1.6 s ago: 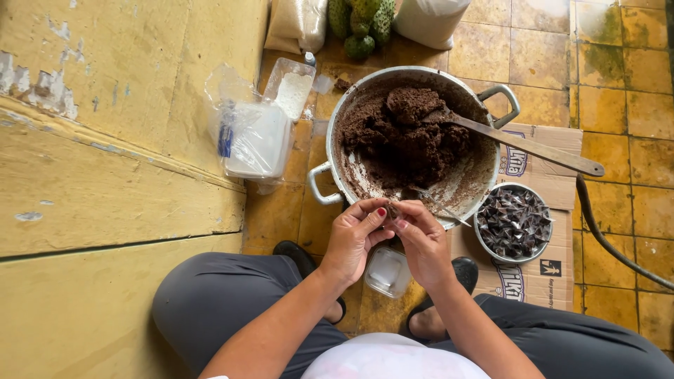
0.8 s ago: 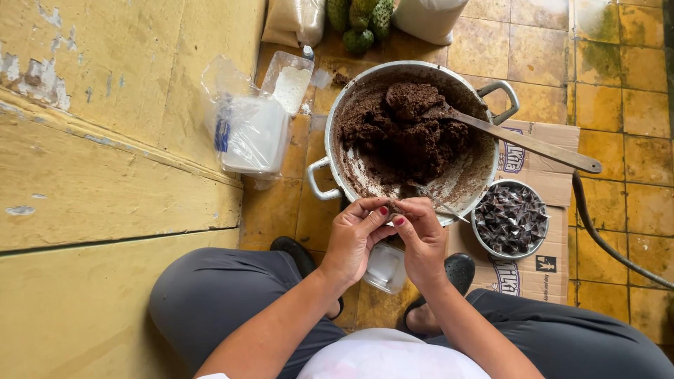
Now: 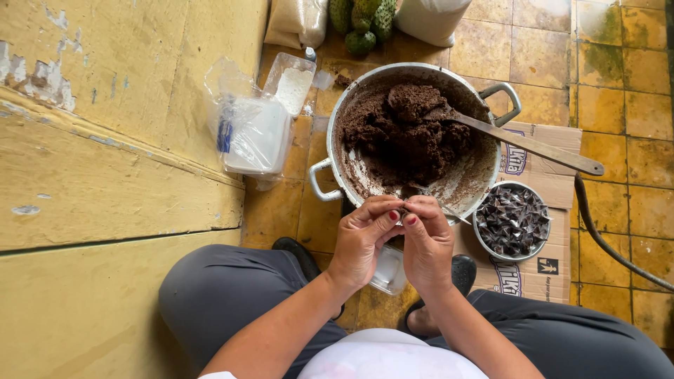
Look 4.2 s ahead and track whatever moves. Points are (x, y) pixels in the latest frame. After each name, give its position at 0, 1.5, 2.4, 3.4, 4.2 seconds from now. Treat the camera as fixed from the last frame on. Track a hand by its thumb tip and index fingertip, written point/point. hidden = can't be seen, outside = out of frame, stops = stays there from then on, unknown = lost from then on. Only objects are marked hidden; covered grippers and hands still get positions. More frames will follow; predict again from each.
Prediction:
small plastic-wrapped brown sweet: (401, 213) (465, 204) (458, 199) stops
left hand: (396, 209)/(400, 203) (460, 196)/(466, 192) (455, 201)/(456, 192) (458, 202)/(456, 194) (454, 204)/(454, 199)
right hand: (410, 214)/(406, 205) (473, 205)/(464, 197) (466, 200)/(462, 197) (470, 202)/(465, 198) (457, 208)/(450, 203)

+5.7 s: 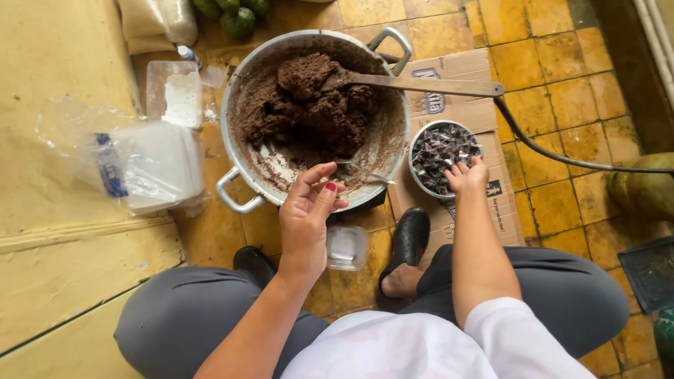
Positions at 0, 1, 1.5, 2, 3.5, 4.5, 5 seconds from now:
small metal spoon: (364, 171) (364, 171) (364, 171) (364, 171) (361, 157) (317, 140) (316, 149)
clear square plastic wrapper: hidden hidden hidden hidden (223, 173) (159, 178) (172, 181)
left hand: (330, 186)/(331, 168) (242, 193)/(242, 175) (296, 205)/(304, 195) (336, 239)/(332, 226) (210, 184)/(214, 158) (156, 189)/(158, 169) (170, 190)/(172, 175)
right hand: (478, 155)/(471, 157) (361, 233)/(364, 230) (364, 234)/(364, 234) (363, 228)/(361, 233) (368, 170)/(375, 165) (330, 167)/(321, 143) (335, 160)/(335, 142)

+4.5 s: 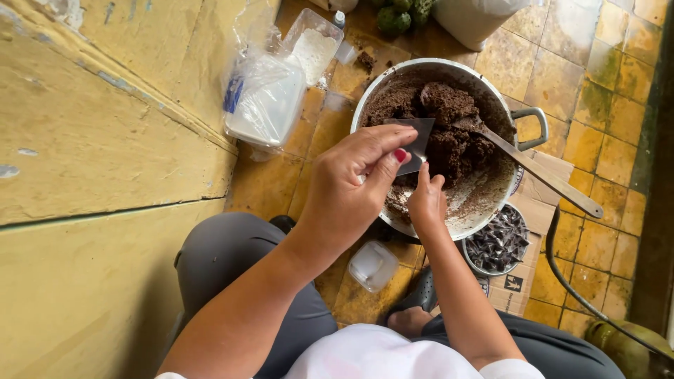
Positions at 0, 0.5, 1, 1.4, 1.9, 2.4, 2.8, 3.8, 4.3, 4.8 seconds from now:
small metal spoon: (423, 161) (421, 169) (418, 177) (416, 185) (413, 194) (410, 203) (416, 204) (432, 208) (478, 193) (451, 198)
clear square plastic wrapper: (411, 143) (415, 150) (417, 152) (422, 153) (427, 157) (430, 157) (431, 160) (418, 163) (420, 173) (420, 174)
dollop of brown paste: hidden hidden hidden hidden hidden hidden hidden hidden (454, 164) (420, 176)
left hand: (399, 150)/(415, 135) (405, 156)/(420, 146) (408, 155)/(425, 143) (411, 158)/(428, 147) (417, 161)/(434, 150) (418, 162)/(435, 150) (419, 165)/(439, 154) (405, 170)/(428, 156) (412, 186)/(425, 162) (420, 189)/(419, 156)
right hand: (425, 191)/(426, 166) (421, 186)/(427, 170) (424, 196)/(419, 177) (411, 209)/(404, 195) (418, 209)/(410, 195) (423, 217)/(414, 206) (419, 217)/(411, 202) (442, 222)/(431, 208) (469, 218)/(460, 201) (444, 221)/(445, 197)

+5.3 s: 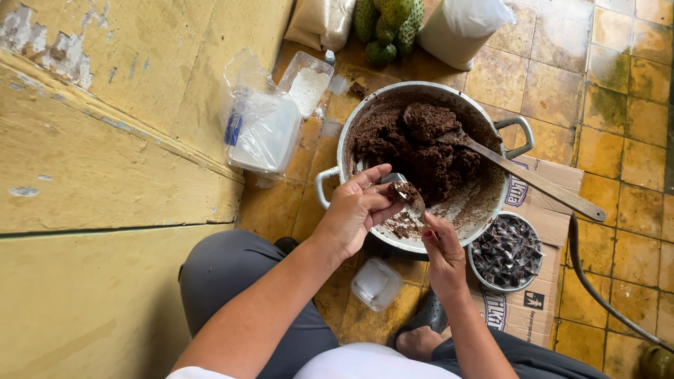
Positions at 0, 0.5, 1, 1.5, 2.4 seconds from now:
small metal spoon: (419, 211) (420, 208) (436, 204) stops
dollop of brown paste: (401, 192) (398, 189) (417, 190) (406, 190) (404, 188)
right hand: (426, 231)/(425, 212) (428, 230)/(427, 211) (444, 225)/(441, 207) (440, 226)/(436, 205) (440, 230)/(441, 210)

